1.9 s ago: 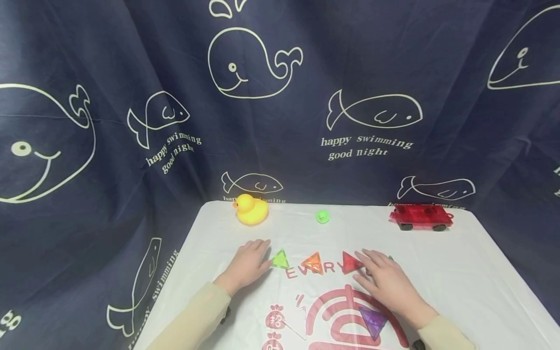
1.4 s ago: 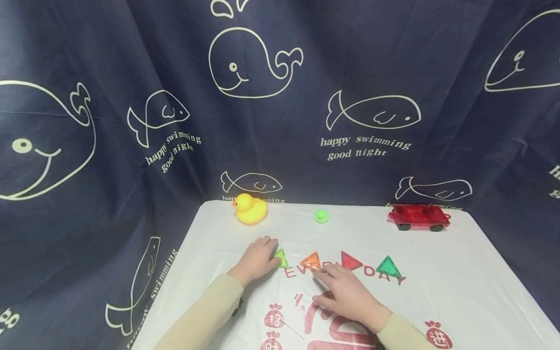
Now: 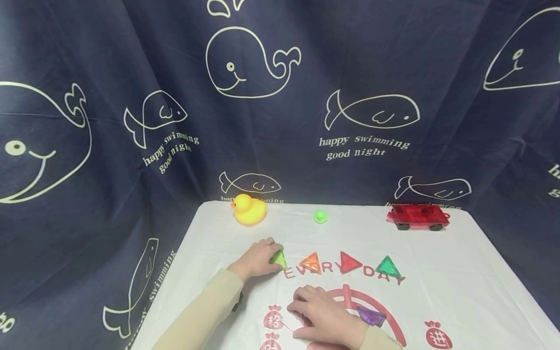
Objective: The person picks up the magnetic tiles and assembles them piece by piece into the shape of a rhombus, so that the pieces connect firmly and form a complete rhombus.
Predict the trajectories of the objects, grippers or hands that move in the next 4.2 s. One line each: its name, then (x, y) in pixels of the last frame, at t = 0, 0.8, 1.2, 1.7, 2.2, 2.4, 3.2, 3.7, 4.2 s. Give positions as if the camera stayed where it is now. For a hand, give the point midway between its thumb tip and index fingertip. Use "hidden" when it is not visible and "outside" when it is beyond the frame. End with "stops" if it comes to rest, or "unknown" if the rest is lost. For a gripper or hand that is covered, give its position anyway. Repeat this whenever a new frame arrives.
light green triangular tile: (279, 260) (279, 258) (277, 257) (272, 257) (271, 259) stops
pink triangular tile: (292, 320) (294, 318) (294, 309) (294, 297) (290, 287) (288, 284) (283, 275) (280, 271) (280, 270)
left hand: (288, 260) (287, 260) (283, 258) (276, 255) (272, 263) (272, 267) (269, 272) (273, 275) (276, 274)
right hand: (295, 324) (300, 323) (298, 313) (295, 299) (292, 292) (290, 288) (285, 278) (283, 275) (282, 274)

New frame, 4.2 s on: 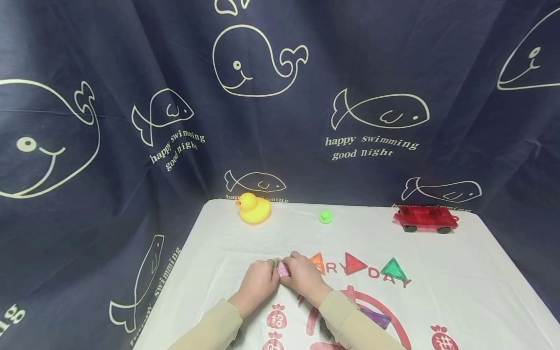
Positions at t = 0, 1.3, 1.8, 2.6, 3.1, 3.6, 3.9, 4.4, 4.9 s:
orange triangular tile: (318, 262) (318, 262) (308, 262) (313, 260) (314, 260) (313, 259) (313, 259) (308, 258) (302, 257)
right hand: (286, 273) (290, 272) (311, 264) (321, 263) (321, 262) (319, 260) (318, 262) (313, 265) (308, 265)

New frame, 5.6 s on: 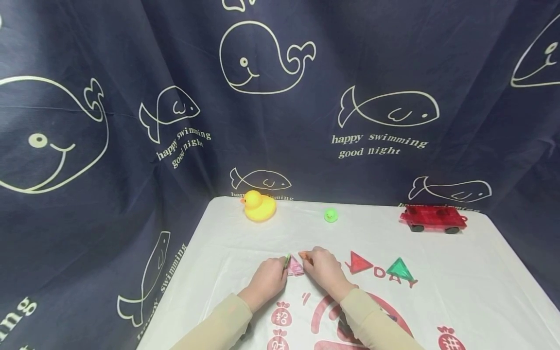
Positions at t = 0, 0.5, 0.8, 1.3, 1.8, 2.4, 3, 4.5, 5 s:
left hand: (292, 269) (292, 268) (292, 269) (291, 270) (291, 270) (292, 269) (296, 260) (362, 264) (363, 263)
right hand: (308, 260) (305, 261) (302, 262) (301, 262) (300, 262) (301, 264) (315, 265) (409, 266) (405, 268)

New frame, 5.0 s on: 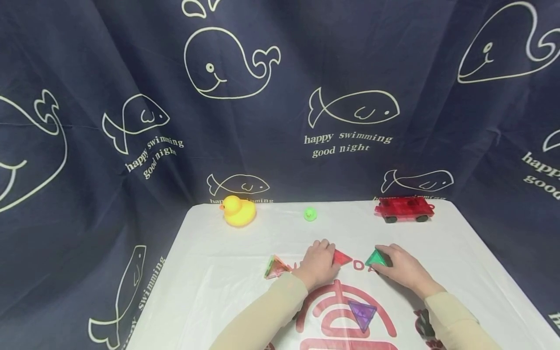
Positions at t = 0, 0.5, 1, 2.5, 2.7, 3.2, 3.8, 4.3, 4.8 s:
red triangular tile: (342, 258) (341, 257) (339, 256) (324, 258) stops
dark green triangular tile: (376, 258) (376, 258) (372, 259) (337, 263) stops
left hand: (342, 257) (341, 259) (340, 258) (327, 260) (327, 262) (328, 266) stops
right hand: (381, 258) (381, 259) (377, 260) (339, 264) (335, 264) (333, 264) (334, 263) (335, 263) (352, 281)

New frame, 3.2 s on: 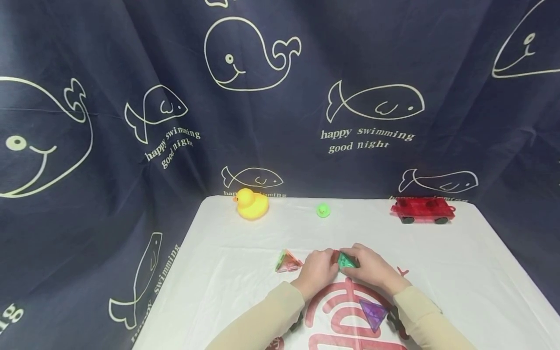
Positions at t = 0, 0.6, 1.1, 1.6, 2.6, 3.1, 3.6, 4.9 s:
purple triangular tile: (374, 313) (374, 313) (374, 313) (374, 313) (373, 310) (373, 308) (375, 298) (374, 263)
right hand: (346, 262) (347, 261) (348, 261) (365, 281) (372, 313) (369, 310) (373, 302) (381, 269)

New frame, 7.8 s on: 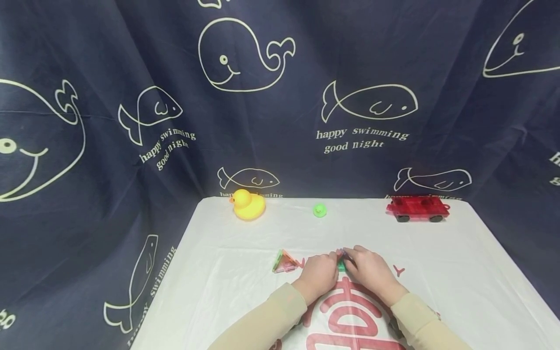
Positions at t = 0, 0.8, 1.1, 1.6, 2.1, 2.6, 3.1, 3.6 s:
purple triangular tile: (346, 257) (345, 258) (345, 258) (345, 258) (347, 257) (353, 257) (358, 262) (357, 262)
left hand: (340, 265) (320, 250) (301, 241) (281, 243) (287, 253) (286, 257) (284, 260) (288, 262)
right hand: (350, 258) (353, 253) (356, 248) (351, 251) (350, 256) (356, 257) (361, 264) (356, 262)

